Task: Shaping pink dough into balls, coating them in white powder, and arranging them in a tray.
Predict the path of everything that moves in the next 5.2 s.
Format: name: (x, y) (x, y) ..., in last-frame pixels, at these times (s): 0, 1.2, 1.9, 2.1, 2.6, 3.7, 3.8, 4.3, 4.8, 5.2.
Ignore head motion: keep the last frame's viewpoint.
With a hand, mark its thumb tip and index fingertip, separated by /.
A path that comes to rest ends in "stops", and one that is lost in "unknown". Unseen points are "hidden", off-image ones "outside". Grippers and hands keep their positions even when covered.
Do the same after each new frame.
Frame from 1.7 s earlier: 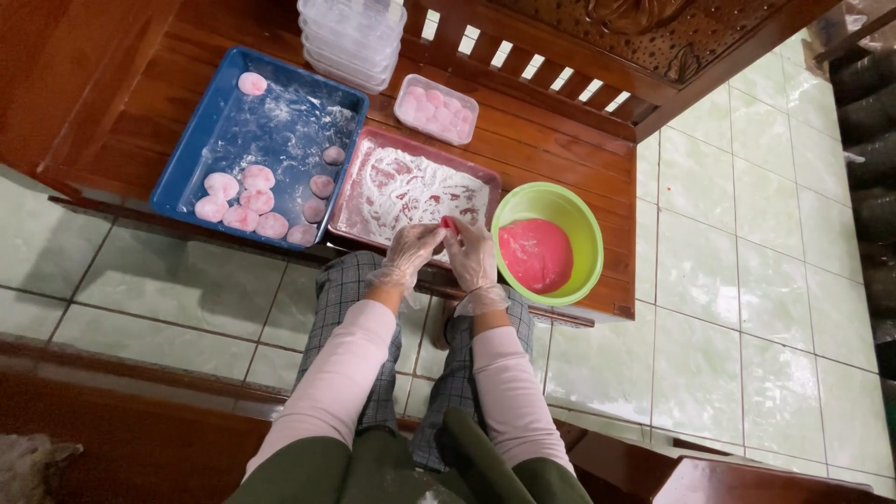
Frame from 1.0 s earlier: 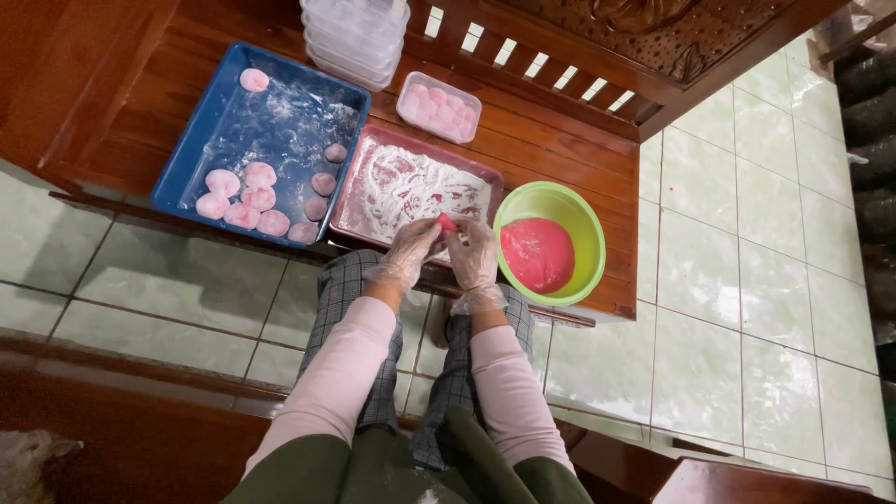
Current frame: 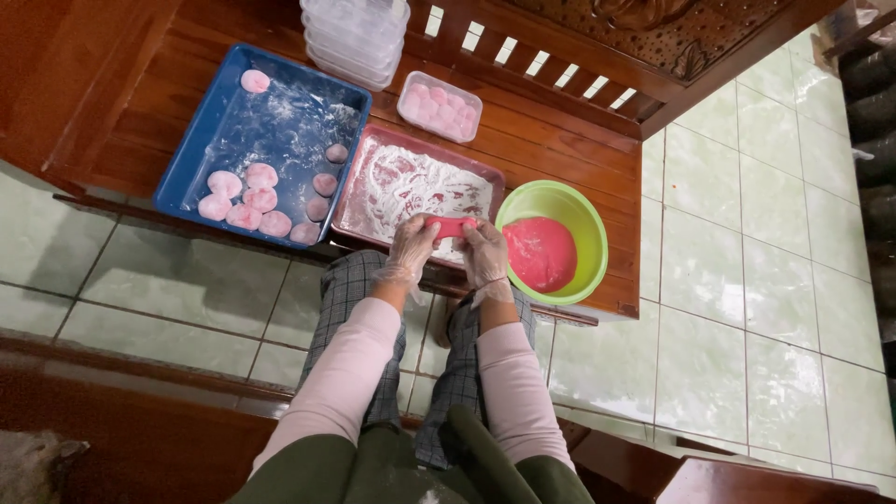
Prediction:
right hand: (464, 225)/(467, 224) (451, 234)/(443, 219) (434, 226)/(443, 210) (450, 223)/(450, 222) (487, 216)/(486, 221) (437, 229)/(448, 212) (441, 229)/(452, 216) (439, 234)/(449, 206) (464, 225)/(464, 219) (475, 221)/(476, 219)

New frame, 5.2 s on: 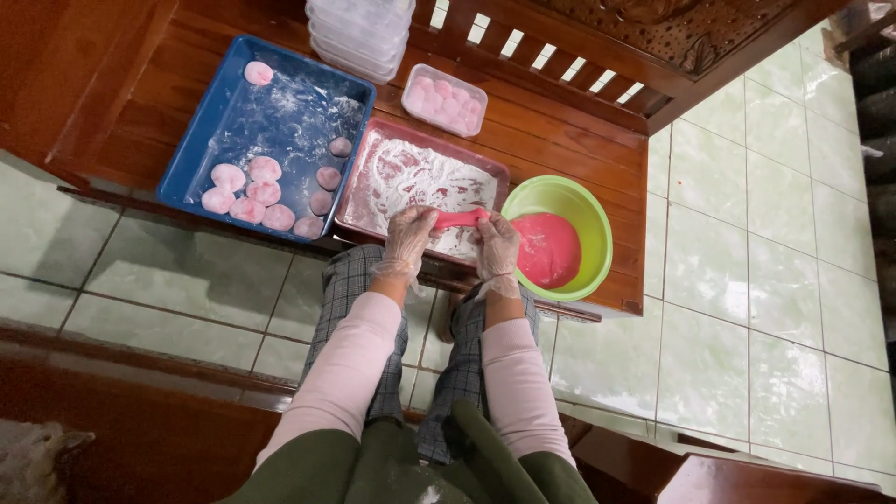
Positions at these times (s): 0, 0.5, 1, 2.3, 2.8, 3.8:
right hand: (479, 216)/(480, 214) (465, 220)/(463, 214) (443, 225)/(455, 208) (486, 215)/(481, 217) (453, 221)/(457, 202) (461, 218)/(465, 212)

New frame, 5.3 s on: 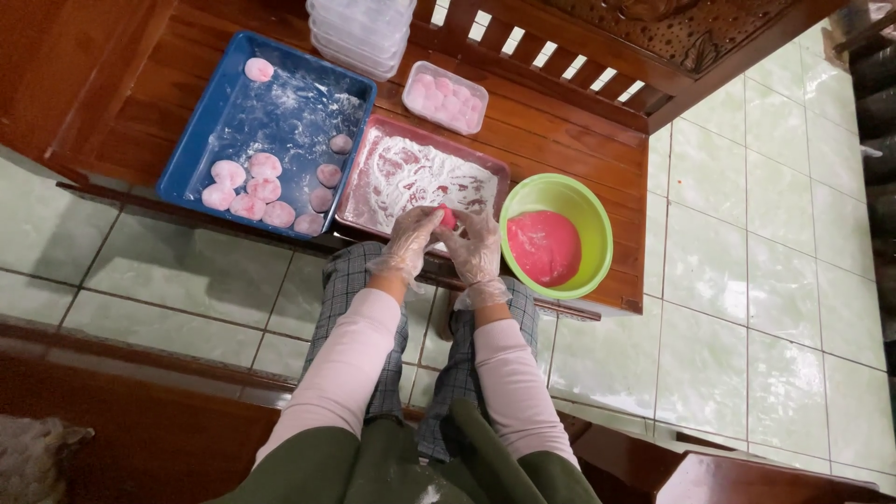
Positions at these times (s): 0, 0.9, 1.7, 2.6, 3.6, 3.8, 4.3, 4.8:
right hand: (435, 227)/(450, 212) (459, 216)/(458, 215) (473, 212)/(474, 211) (446, 221)/(455, 212) (478, 210)/(479, 209) (467, 222)/(455, 207) (435, 229)/(457, 196) (465, 215)/(468, 216)

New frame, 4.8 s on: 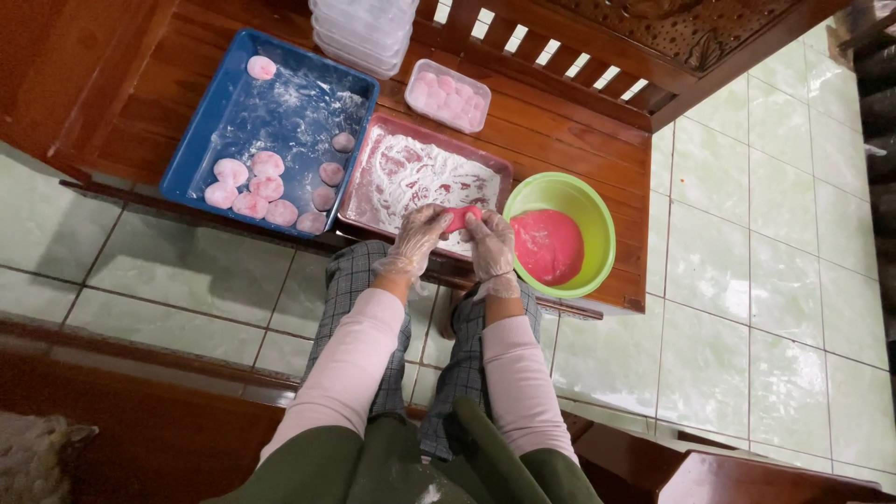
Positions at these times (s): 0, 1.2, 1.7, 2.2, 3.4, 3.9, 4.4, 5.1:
left hand: (453, 213)/(452, 217) (450, 208)/(448, 211) (461, 212)/(461, 206) (450, 216)/(447, 209) (453, 207)/(451, 208) (475, 219)/(462, 213) (460, 208)/(456, 207) (448, 209)/(449, 209)
right hand: (467, 214)/(470, 215) (460, 217)/(466, 199) (453, 219)/(461, 210) (447, 219)/(451, 207) (488, 218)/(484, 199) (469, 214)/(475, 199) (469, 214)/(480, 198) (486, 209)/(480, 213)

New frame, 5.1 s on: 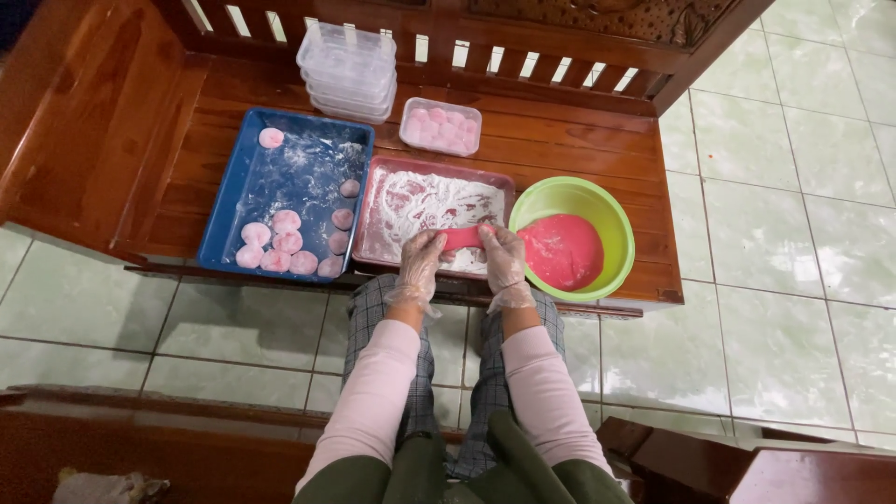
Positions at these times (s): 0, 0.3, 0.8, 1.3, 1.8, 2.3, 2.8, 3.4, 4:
left hand: (445, 234)/(448, 234) (439, 232)/(440, 231) (444, 235)/(449, 237) (455, 233)/(455, 235) (459, 240)/(462, 241) (450, 236)/(456, 237) (449, 235)/(454, 243) (444, 229)/(448, 226) (463, 238)/(461, 227)
right hand: (481, 228)/(477, 232) (494, 222)/(491, 227) (481, 244)/(474, 223) (455, 246)/(471, 212) (468, 229)/(464, 229) (495, 222)/(492, 227) (458, 237)/(464, 221) (460, 235)/(471, 212) (451, 244)/(460, 221)

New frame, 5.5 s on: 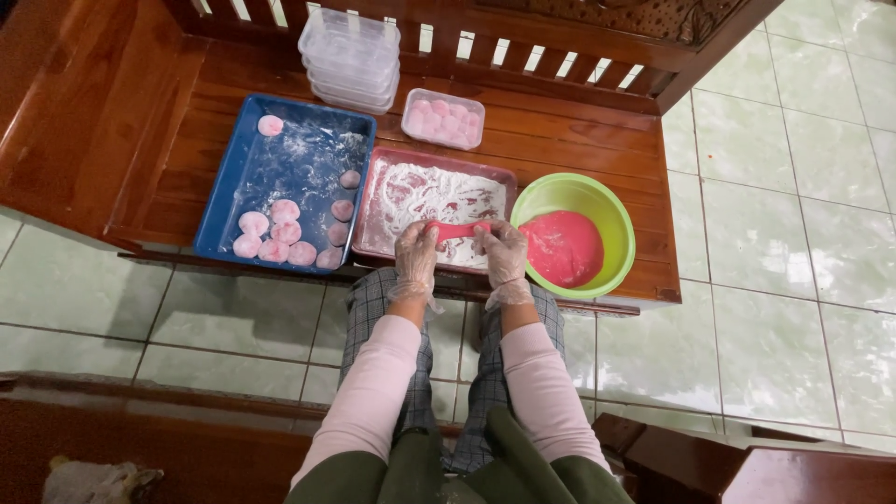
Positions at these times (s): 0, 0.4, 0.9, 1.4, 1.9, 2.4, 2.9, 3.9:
left hand: (437, 229)/(437, 222) (446, 227)/(443, 224) (459, 231)/(453, 225) (463, 232)/(460, 231) (447, 228)/(449, 226) (438, 227)/(439, 225) (464, 233)/(455, 232) (454, 233)/(455, 232)
right hand: (475, 227)/(478, 222) (475, 232)/(480, 225) (460, 237)/(470, 216) (456, 232)/(455, 231) (481, 222)/(478, 224) (493, 221)/(496, 230) (449, 240)/(453, 229) (481, 224)/(479, 224)

